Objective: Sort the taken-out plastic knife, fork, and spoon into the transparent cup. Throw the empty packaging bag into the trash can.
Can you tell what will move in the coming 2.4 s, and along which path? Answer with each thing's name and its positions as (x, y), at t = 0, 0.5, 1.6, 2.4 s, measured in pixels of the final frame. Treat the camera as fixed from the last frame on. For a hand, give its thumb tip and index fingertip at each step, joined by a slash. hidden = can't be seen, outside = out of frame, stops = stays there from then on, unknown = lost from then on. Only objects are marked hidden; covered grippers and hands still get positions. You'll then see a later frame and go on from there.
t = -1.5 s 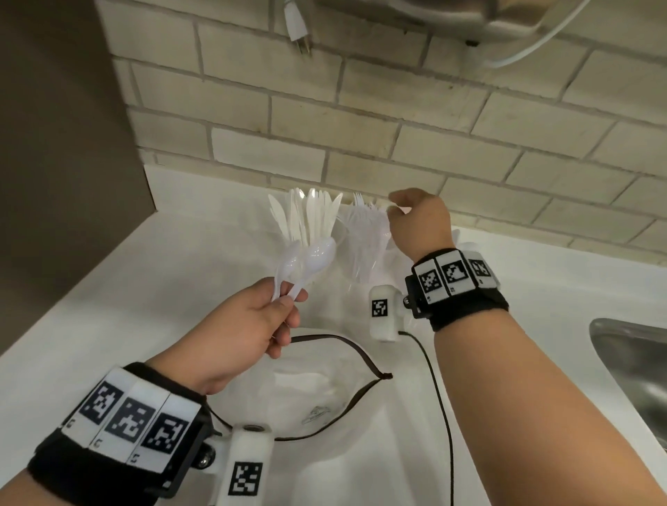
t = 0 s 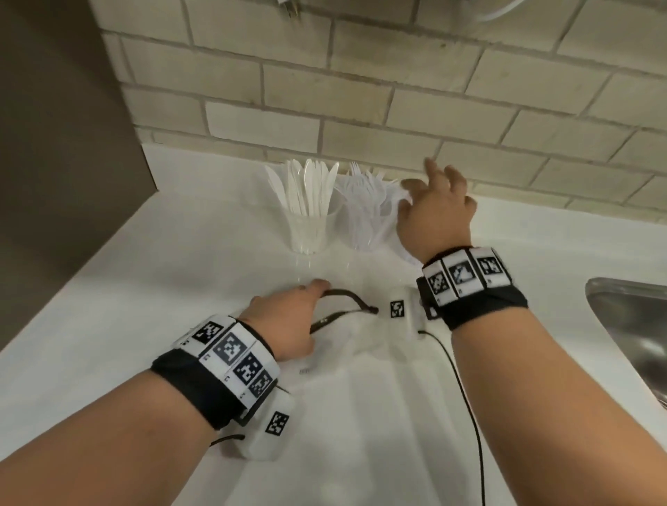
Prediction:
translucent packaging bag with dark zipper edge: (328, 339) (302, 270) (295, 298) (298, 298)
left hand: (315, 341)/(330, 281) (301, 267)/(300, 242) (292, 289)/(292, 258) (302, 342)/(311, 275)
right hand: (404, 199)/(406, 178) (286, 287)/(293, 272) (302, 291)/(299, 264) (313, 304)/(302, 289)

